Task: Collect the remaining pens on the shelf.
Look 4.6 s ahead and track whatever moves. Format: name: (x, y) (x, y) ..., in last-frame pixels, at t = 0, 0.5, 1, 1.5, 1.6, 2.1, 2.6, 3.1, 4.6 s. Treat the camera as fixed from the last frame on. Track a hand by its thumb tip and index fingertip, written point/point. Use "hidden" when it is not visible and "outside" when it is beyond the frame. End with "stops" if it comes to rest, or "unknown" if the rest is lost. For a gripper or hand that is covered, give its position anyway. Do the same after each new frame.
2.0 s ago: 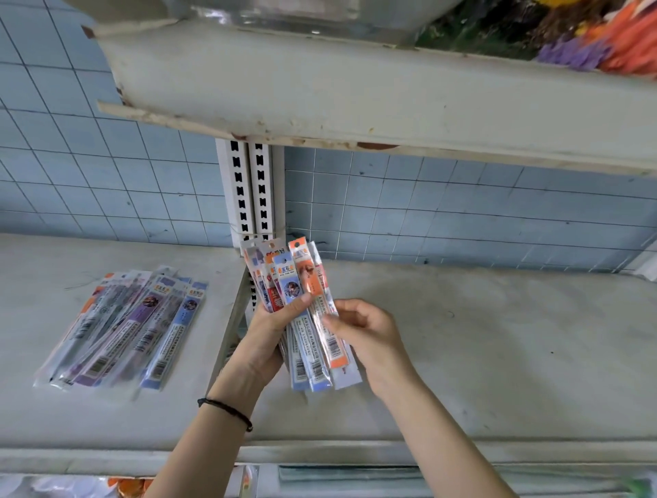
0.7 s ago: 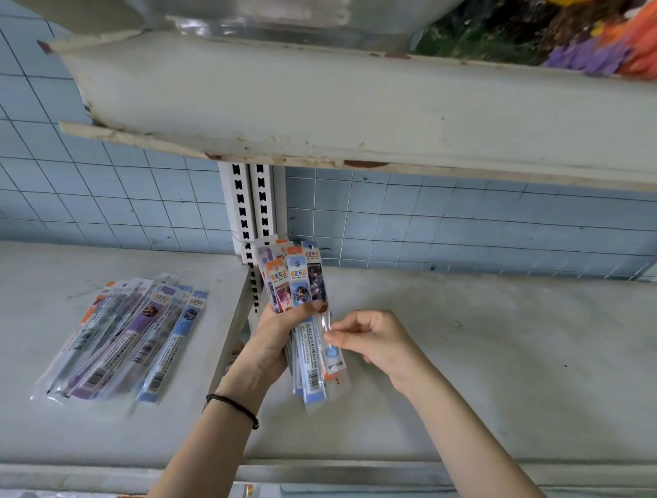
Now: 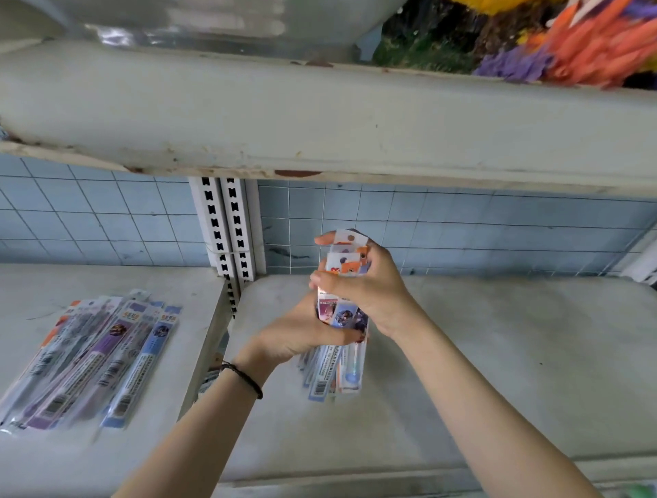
bundle of blue and orange pen packets: (339, 316) (346, 307) (348, 306) (349, 313) (350, 313) (346, 323) (201, 347) outside (50, 355)
left hand: (360, 338)/(367, 300) (367, 348)/(358, 316) (368, 351)/(366, 325) (375, 357)/(368, 325) (374, 357)/(371, 323) (372, 357)/(364, 331) (216, 375)/(222, 357) outside/(11, 345) (63, 345)/(64, 322)
right hand: (312, 282)/(316, 247) (322, 260)/(331, 241) (323, 274)/(333, 248) (328, 288)/(327, 255) (326, 289)/(335, 255) (328, 266)/(345, 245) (189, 294)/(224, 245) (122, 277)/(141, 273) (57, 303)/(112, 303)

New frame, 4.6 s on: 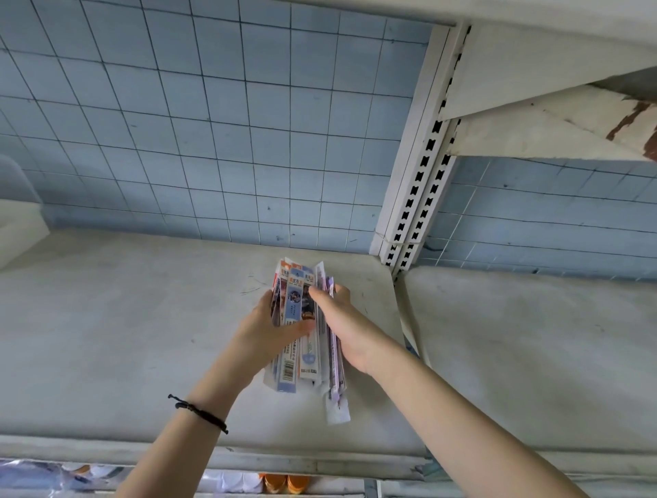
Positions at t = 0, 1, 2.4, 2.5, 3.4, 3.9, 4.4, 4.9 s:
bundle of blue and orange pen packets: (296, 327) (312, 322) (347, 288) (351, 290) (359, 300) (350, 294) (349, 286) (350, 282)
pile of purple and blue pen packets: (324, 337) (332, 319) (356, 275) (357, 276) (365, 289) (359, 282) (356, 277) (355, 274)
white and red pen packet: hidden (253, 347) (253, 347) (253, 347) (294, 335) (330, 280) (342, 266) (343, 258)
left hand: (314, 319)/(297, 298) (337, 336)/(329, 304) (311, 270)/(316, 247) (290, 284)/(301, 270) (277, 332)/(284, 310) (317, 290)/(322, 297) (371, 337)/(329, 266) (359, 326)/(314, 247)
right hand: (309, 282)/(323, 284) (296, 297)/(300, 285) (327, 265)/(336, 250) (332, 265)/(338, 251) (339, 273)/(345, 262) (332, 269)/(339, 254) (330, 268)/(338, 246) (327, 269)/(334, 251)

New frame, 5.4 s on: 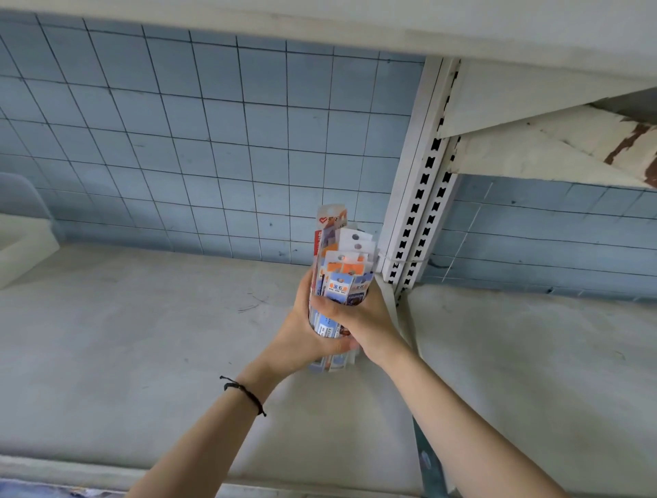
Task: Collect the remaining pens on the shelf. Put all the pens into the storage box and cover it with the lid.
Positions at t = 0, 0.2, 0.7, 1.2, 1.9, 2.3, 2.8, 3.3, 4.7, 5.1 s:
bundle of blue and orange pen packets: (340, 300) (333, 300) (334, 300) (279, 318) (101, 317) (66, 305) (55, 265) (66, 236) (90, 244) (88, 247)
pile of purple and blue pen packets: (344, 290) (335, 289) (340, 296) (284, 320) (99, 321) (62, 308) (40, 275) (56, 243) (85, 241) (83, 240)
left hand: (362, 336)/(335, 272) (359, 327)/(339, 281) (359, 336)/(355, 304) (255, 370)/(271, 337) outside outside outside outside outside outside
right hand: (312, 303)/(322, 267) (308, 305)/(318, 271) (316, 276)/(321, 257) (232, 271)/(258, 258) outside outside outside outside outside outside

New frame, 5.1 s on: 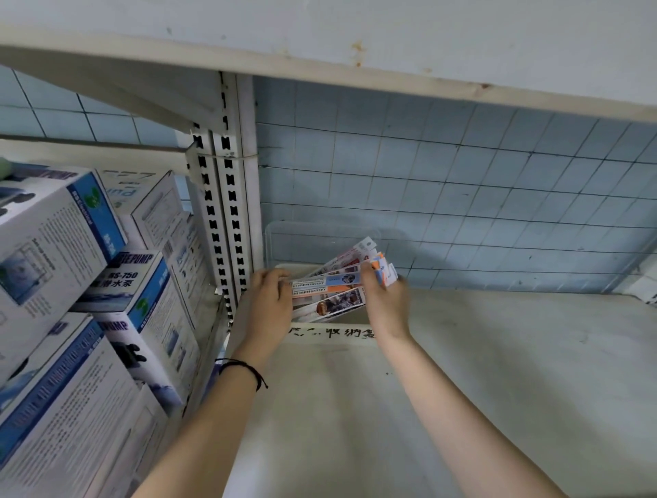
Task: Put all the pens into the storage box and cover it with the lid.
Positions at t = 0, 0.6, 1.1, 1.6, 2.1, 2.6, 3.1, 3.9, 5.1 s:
bundle of blue and orange pen packets: (334, 289) (343, 297) (341, 301) (340, 304) (339, 304) (342, 313) stops
pile of purple and blue pen packets: (336, 282) (346, 285) (345, 290) (344, 297) (341, 296) (342, 305) stops
clear plastic lid: (321, 246) (321, 246) (321, 246) (321, 246) (321, 246) (324, 250) (328, 252) (352, 312) (349, 312)
white storage box with handwritten label: (324, 310) (324, 310) (324, 310) (324, 310) (324, 310) (324, 310) (324, 310) (351, 328) (349, 328)
left hand: (283, 278)/(289, 273) (348, 322)/(335, 267) (341, 308)/(340, 280) (343, 303)/(348, 274) (342, 305)/(351, 284) (273, 257)/(261, 245) (287, 255)/(286, 246) (287, 300)/(289, 297) (300, 284)/(297, 293)
right hand: (366, 265)/(368, 285) (362, 294)/(388, 269) (371, 282)/(377, 258) (365, 295)/(363, 272) (383, 281)/(372, 263) (371, 264)/(376, 252) (392, 254)/(372, 256) (407, 293)/(407, 281) (396, 289)/(392, 293)

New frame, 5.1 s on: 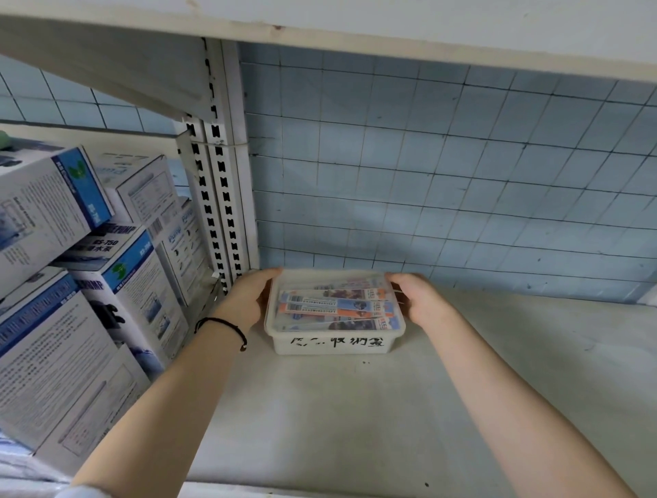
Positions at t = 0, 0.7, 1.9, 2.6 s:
left hand: (287, 270)/(285, 279) (288, 271)/(284, 280) (274, 305)/(273, 345) (274, 305)/(260, 282)
right hand: (384, 281)/(379, 285) (371, 275)/(377, 282) (391, 313)/(404, 347) (396, 316)/(409, 314)

